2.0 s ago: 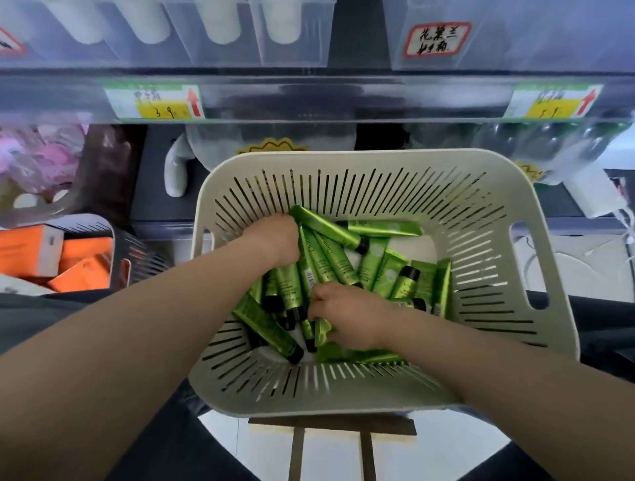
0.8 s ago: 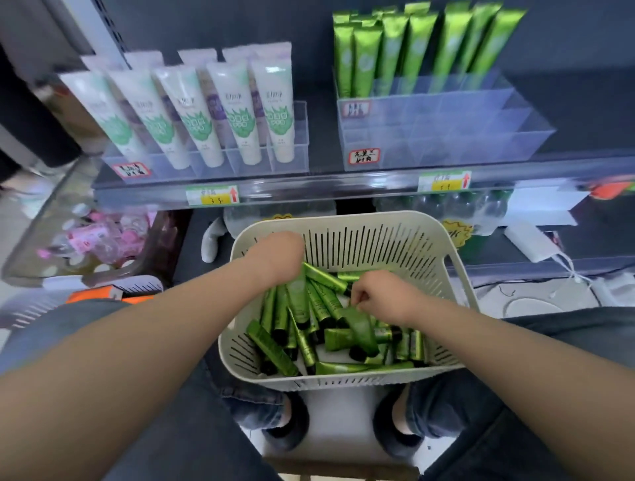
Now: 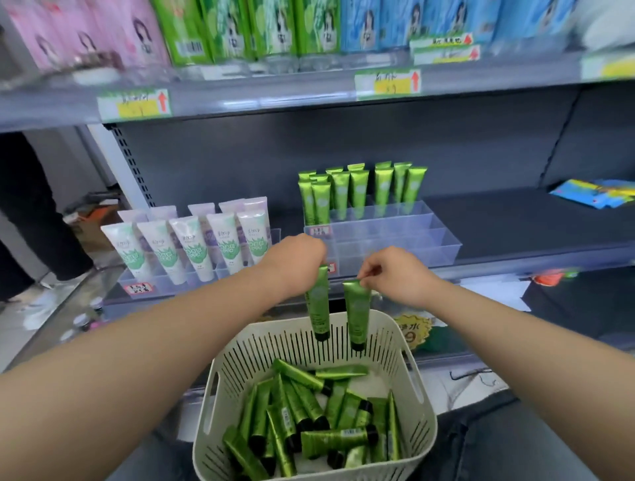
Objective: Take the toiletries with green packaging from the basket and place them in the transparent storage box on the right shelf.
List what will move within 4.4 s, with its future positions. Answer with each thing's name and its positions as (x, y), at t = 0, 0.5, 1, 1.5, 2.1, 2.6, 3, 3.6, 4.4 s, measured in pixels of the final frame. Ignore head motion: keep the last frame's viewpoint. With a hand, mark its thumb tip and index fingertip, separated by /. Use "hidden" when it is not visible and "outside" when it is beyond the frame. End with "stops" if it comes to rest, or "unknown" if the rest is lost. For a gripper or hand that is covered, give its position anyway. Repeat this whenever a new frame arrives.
green tube with black cap: (319, 303) (340, 232) (341, 191) (341, 181) (335, 200) (336, 203) (332, 199) stops
green tube with black cap: (357, 315) (370, 237) (360, 197) (357, 182) (349, 200) stops
left hand: (303, 259)/(314, 262) (324, 192)/(336, 193) (330, 161)/(338, 161) (332, 154)/(343, 154) (328, 174)/(337, 173) (331, 176)/(335, 176) (330, 179)/(334, 170) (321, 189)/(321, 166) (305, 241)/(297, 199)
right hand: (361, 281)/(358, 283) (379, 206)/(377, 206) (371, 173)/(368, 173) (369, 160)/(365, 162) (355, 182)/(351, 183) (354, 182)/(348, 181) (351, 180)/(347, 172) (329, 190)/(334, 163) (307, 241)/(312, 194)

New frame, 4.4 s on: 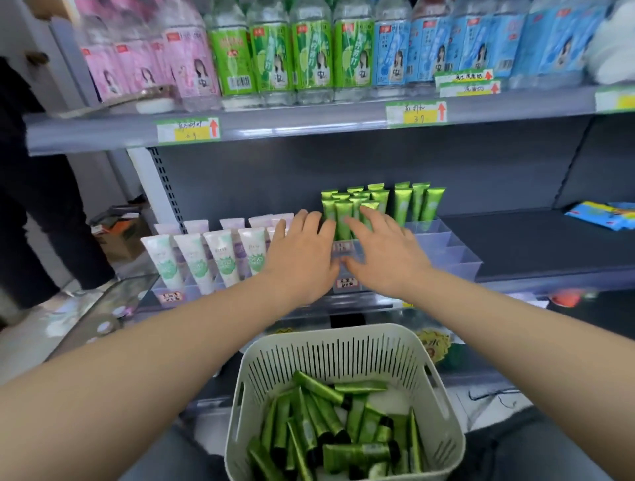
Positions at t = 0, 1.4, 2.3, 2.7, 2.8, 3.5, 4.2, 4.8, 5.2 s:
green tube with black cap: (306, 422) (306, 422) (306, 422) (306, 427) (306, 429) (304, 409) (347, 351) (383, 280) (392, 240)
green tube with black cap: (319, 388) (319, 388) (319, 388) (308, 385) (309, 384) (334, 374) (379, 332) (412, 277) (419, 244)
left hand: (339, 254)/(331, 215) (310, 393)/(302, 367) (307, 392)/(297, 397) (295, 396)/(297, 401) (294, 394)/(296, 399) (301, 382)/(298, 388) (340, 318)/(338, 320) (376, 250)/(376, 245) (386, 213)/(387, 209)
right hand: (341, 254)/(345, 210) (344, 397)/(343, 362) (315, 384)/(314, 385) (315, 383)/(313, 383) (316, 382)/(315, 381) (331, 367)/(336, 366) (377, 319)/(387, 322) (411, 263)/(424, 267) (420, 231)/(434, 236)

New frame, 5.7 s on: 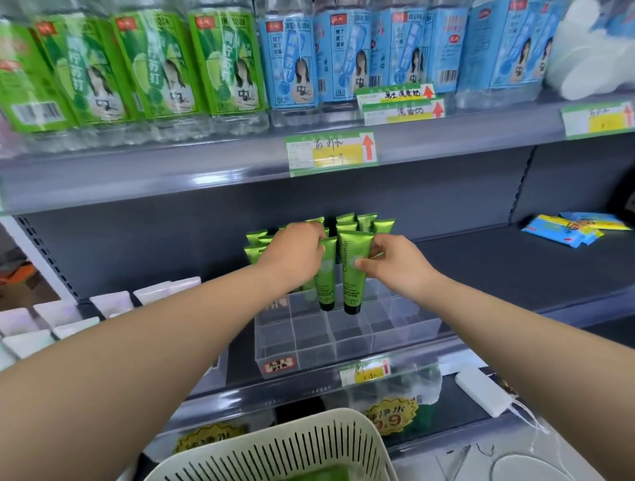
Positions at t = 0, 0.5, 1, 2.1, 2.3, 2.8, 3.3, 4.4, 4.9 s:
green tube with black cap: (326, 274) (327, 245) (323, 251) (323, 263) stops
green tube with black cap: (353, 272) (351, 245) (338, 249) (336, 264) stops
left hand: (320, 240)/(322, 231) (321, 219)/(321, 214) (322, 227)/(321, 223) (320, 240)/(322, 230) (321, 239)/(323, 226) (311, 242)/(312, 218) (286, 277)/(289, 233) outside/(244, 429) outside
right hand: (352, 259)/(368, 262) (353, 235)/(359, 236) (338, 242)/(353, 245) (335, 256)/(339, 248) (335, 250)/(335, 240) (329, 247)/(325, 226) (308, 283)/(309, 239) outside/(285, 418) outside

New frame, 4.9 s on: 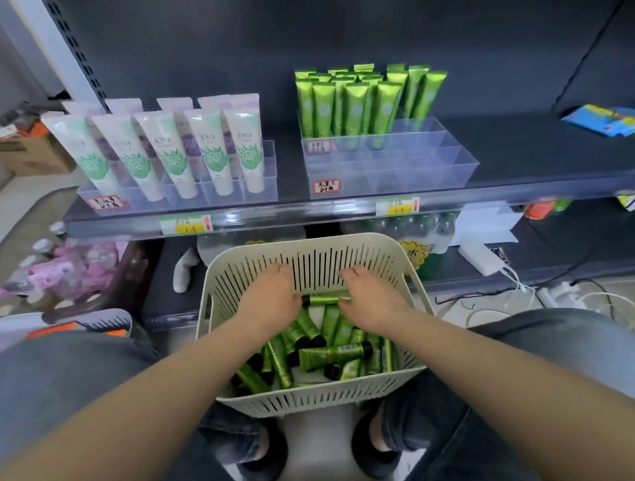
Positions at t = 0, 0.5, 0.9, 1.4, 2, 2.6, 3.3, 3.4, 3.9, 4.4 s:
green tube with black cap: (296, 334) (296, 334) (296, 334) (292, 332) (287, 331) (293, 309) (343, 254) (354, 243) (394, 179) (417, 119)
green tube with black cap: (309, 326) (309, 326) (309, 326) (303, 324) (301, 322) (317, 301) (375, 248) (386, 237) (425, 187) (446, 127)
left hand: (299, 290)/(292, 272) (283, 309)/(279, 307) (280, 311)/(281, 318) (277, 307)/(278, 312) (276, 310)/(275, 313) (288, 294)/(290, 293) (342, 233)/(348, 224) (353, 221)/(359, 212) (393, 154)/(398, 143) (416, 88)/(418, 74)
right hand: (337, 299)/(339, 275) (318, 306)/(320, 289) (300, 307)/(310, 314) (298, 308)/(306, 314) (291, 311)/(298, 310) (312, 286)/(321, 288) (372, 233)/(386, 232) (384, 222)/(396, 223) (431, 169)/(437, 172) (451, 107)/(459, 115)

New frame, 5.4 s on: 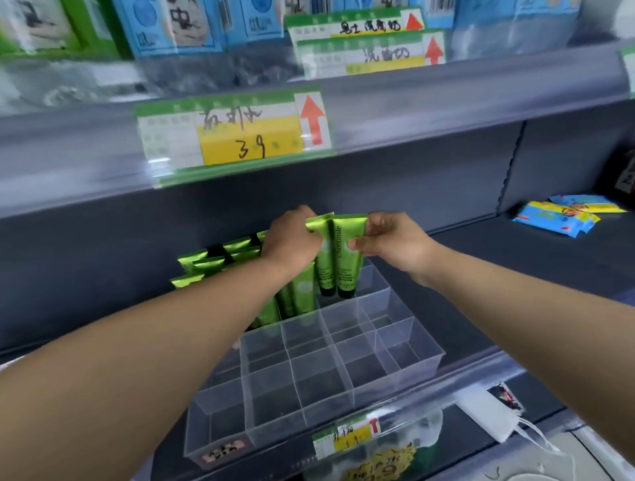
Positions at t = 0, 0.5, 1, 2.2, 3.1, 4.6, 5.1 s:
green tube with black cap: (323, 255) (322, 269) stops
green tube with black cap: (348, 255) (342, 271) (342, 275) stops
left hand: (315, 235)/(317, 226) (315, 247)/(318, 227) (316, 254)/(320, 236) (307, 248)/(306, 213) outside/(196, 375) outside outside
right hand: (347, 246)/(362, 242) (340, 266)/(362, 261) (341, 269)/(359, 266) (314, 260)/(312, 216) outside/(241, 354) outside outside

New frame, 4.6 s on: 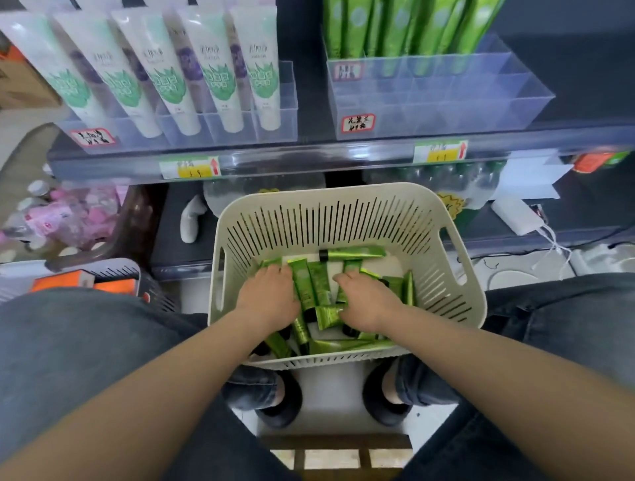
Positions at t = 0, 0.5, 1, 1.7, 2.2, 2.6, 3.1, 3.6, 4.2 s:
green tube with black cap: (300, 332) (300, 332) (301, 329) (300, 324) (306, 288) (361, 229) (449, 157) (531, 39) outside
green tube with black cap: (335, 316) (335, 316) (329, 316) (341, 292) (363, 270) (419, 224) (518, 133) (587, 26) outside
left hand: (298, 296)/(288, 270) (294, 294)/(292, 286) (287, 286)/(290, 285) (291, 285)/(296, 288) (301, 255)/(310, 252) (359, 197)/(365, 193) (450, 111)/(452, 115) outside outside
right hand: (343, 311)/(336, 278) (330, 319)/(328, 295) (339, 315)/(324, 303) (349, 291)/(340, 290) (364, 251)/(367, 247) (424, 193)/(426, 192) (538, 95)/(541, 96) outside outside

